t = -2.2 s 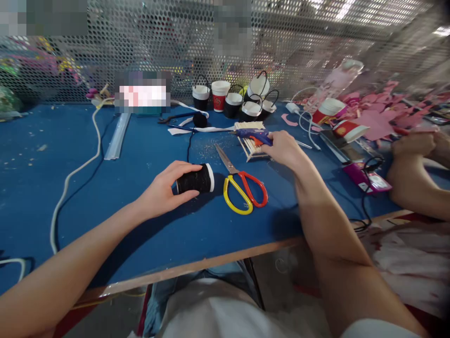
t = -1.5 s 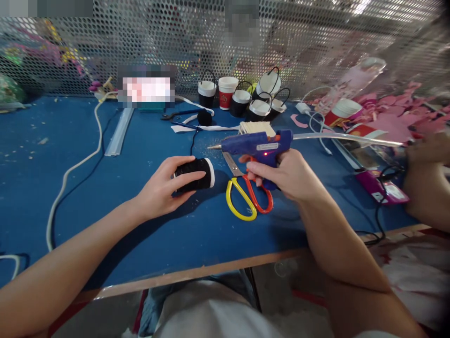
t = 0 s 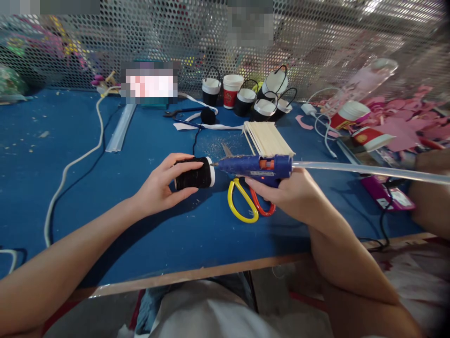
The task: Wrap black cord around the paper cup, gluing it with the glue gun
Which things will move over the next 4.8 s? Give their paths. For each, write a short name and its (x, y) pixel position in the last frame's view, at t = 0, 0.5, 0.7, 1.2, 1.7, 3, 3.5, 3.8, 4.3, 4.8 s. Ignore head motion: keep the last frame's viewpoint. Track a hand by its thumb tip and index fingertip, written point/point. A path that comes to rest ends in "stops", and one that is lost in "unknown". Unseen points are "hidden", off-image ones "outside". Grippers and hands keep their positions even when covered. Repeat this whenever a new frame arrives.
left hand: (195, 188)/(203, 166) (195, 191)/(204, 169) (195, 189)/(203, 167) (196, 186)/(201, 164) (197, 186)/(201, 164) (196, 188)/(201, 165) (195, 190)/(204, 174) (195, 189)/(208, 178) stops
right hand: (250, 177)/(249, 179) (249, 177)/(246, 176) (248, 180)/(250, 181) (253, 184)/(250, 188) (256, 184)/(252, 188) (259, 181)/(253, 186) (256, 179)/(252, 182) (253, 180)/(253, 179) (250, 179)/(248, 174) (250, 177)/(247, 173)

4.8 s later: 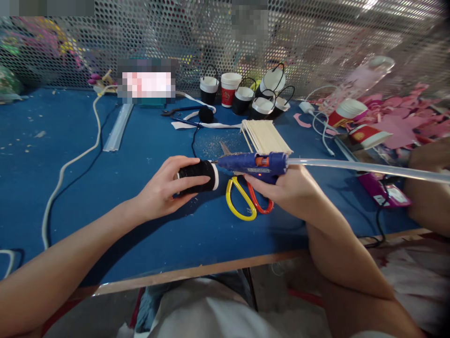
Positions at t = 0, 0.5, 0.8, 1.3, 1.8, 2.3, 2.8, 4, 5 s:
paper cup wrapped in black cord: (198, 177) (193, 174) (191, 173) (190, 172) (192, 174) (196, 180) (206, 190) (206, 195) (207, 198)
blue hot glue gun: (257, 164) (258, 169) (257, 170) (254, 174) (278, 132) (266, 132) (271, 139) stops
black cord: (193, 142) (193, 142) (193, 142) (193, 142) (193, 142) (193, 142) (208, 150) (213, 149) (218, 152)
left hand: (194, 190)/(207, 180) (195, 187)/(200, 165) (195, 185)/(197, 161) (194, 181)/(194, 159) (196, 185)/(198, 161) (197, 193)/(203, 168) (201, 205)/(217, 194) (204, 213)/(207, 164) (205, 215)/(210, 182)
right hand: (248, 176)/(245, 172) (253, 178)/(249, 180) (252, 182)/(249, 184) (252, 186)/(249, 187) (263, 147)/(269, 149) (264, 137)/(271, 141) (212, 165)/(213, 181) (218, 170)/(221, 172) (222, 162)/(229, 167)

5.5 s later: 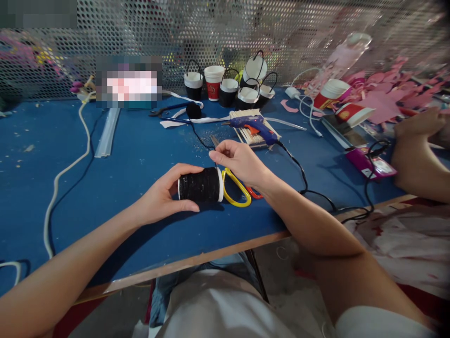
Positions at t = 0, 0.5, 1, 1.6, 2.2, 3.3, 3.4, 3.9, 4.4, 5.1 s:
paper cup wrapped in black cord: (201, 186) (199, 184) (201, 185) (201, 184) (186, 162) (189, 176) (190, 177) (199, 193) (193, 182) (187, 173)
blue hot glue gun: (255, 125) (255, 125) (255, 125) (255, 125) (255, 125) (255, 125) (255, 125) (255, 125) (255, 125) (255, 112)
black cord: (205, 146) (205, 142) (205, 143) (205, 143) (200, 132) (197, 141) (197, 142) (196, 146) (190, 136) (190, 136)
left hand: (200, 206)/(202, 171) (199, 197)/(201, 166) (199, 202)/(201, 169) (199, 202)/(202, 170) (190, 182)/(179, 148) (196, 188)/(191, 157) (197, 190)/(192, 159) (202, 208)/(203, 168) (201, 195)/(197, 168) (195, 186)/(189, 159)
right hand: (208, 155)/(217, 159) (208, 154)/(217, 158) (208, 158)/(216, 160) (208, 157)/(216, 160) (209, 162)/(214, 169) (206, 164)/(209, 173) (210, 155)/(211, 164) (215, 139)/(194, 161) (250, 111)/(242, 123) (259, 129)/(262, 118)

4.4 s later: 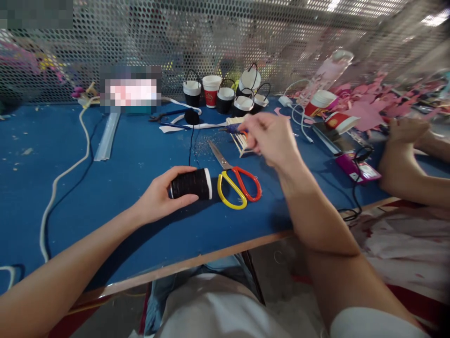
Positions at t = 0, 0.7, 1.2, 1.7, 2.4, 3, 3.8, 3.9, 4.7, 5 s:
paper cup wrapped in black cord: (191, 185) (186, 176) (181, 171) stops
blue hot glue gun: (240, 129) (249, 119) (237, 146) (236, 157) (236, 160) stops
left hand: (198, 197)/(195, 171) (193, 188)/(188, 163) (187, 184)/(184, 158) (183, 181)/(184, 158) (185, 181)/(184, 158) (185, 180)/(182, 156) (186, 180)/(181, 156) (186, 179)/(179, 155) (187, 181)/(182, 157) (186, 181)/(184, 159)
right hand: (244, 119)/(238, 130) (254, 135)/(256, 125) (227, 161)/(227, 156) (226, 170)/(225, 167) (226, 171)/(225, 171) (233, 167)/(228, 172) stops

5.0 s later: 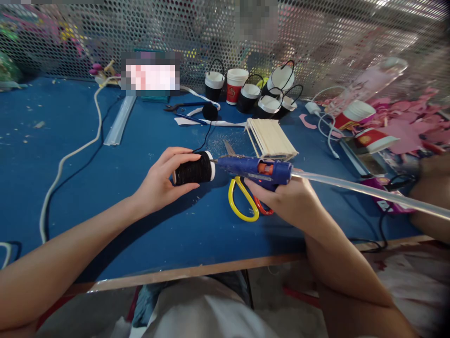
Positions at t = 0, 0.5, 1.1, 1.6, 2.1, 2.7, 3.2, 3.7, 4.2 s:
paper cup wrapped in black cord: (195, 168) (195, 169) (194, 168) (190, 167) (191, 167) (198, 173) (193, 168) (195, 172) (208, 193)
blue hot glue gun: (259, 170) (257, 169) (258, 170) (255, 173) (257, 172) (256, 167) (279, 129) (272, 138) (279, 143)
left hand: (197, 183)/(199, 158) (196, 182)/(203, 164) (197, 181)/(200, 158) (197, 178)/(192, 153) (199, 179)/(194, 154) (199, 188)/(204, 164) (198, 181)/(195, 152) (201, 188)/(200, 157) (205, 210)/(217, 183)
right hand: (253, 179)/(249, 180) (252, 175)/(251, 179) (251, 176)/(251, 181) (251, 180)/(247, 184) (251, 180)/(247, 182) (246, 178)/(245, 176) (267, 143)/(274, 148) (275, 140)/(281, 141) (208, 161)/(197, 169)

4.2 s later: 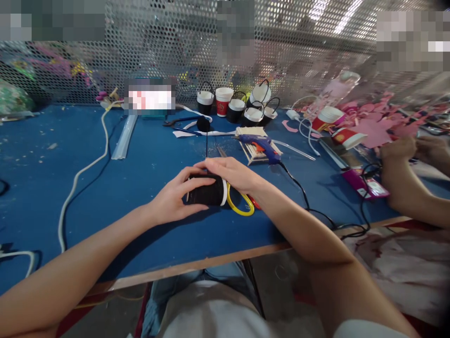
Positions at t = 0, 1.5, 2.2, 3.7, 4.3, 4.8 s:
paper cup wrapped in black cord: (207, 191) (207, 193) (207, 190) (203, 187) (206, 195) (199, 180)
black cord: (207, 148) (219, 153) (220, 152) (212, 151) (201, 151) (205, 145)
left hand: (206, 206)/(215, 181) (208, 209)/(213, 180) (207, 206)/(212, 177) (208, 200)/(208, 173) (209, 208)/(213, 180) (206, 193)/(202, 167)
right hand: (205, 163)/(197, 171) (213, 164)/(221, 171) (213, 165)/(223, 172) (220, 154)/(208, 161) (205, 155)/(201, 166) (260, 151)/(267, 152)

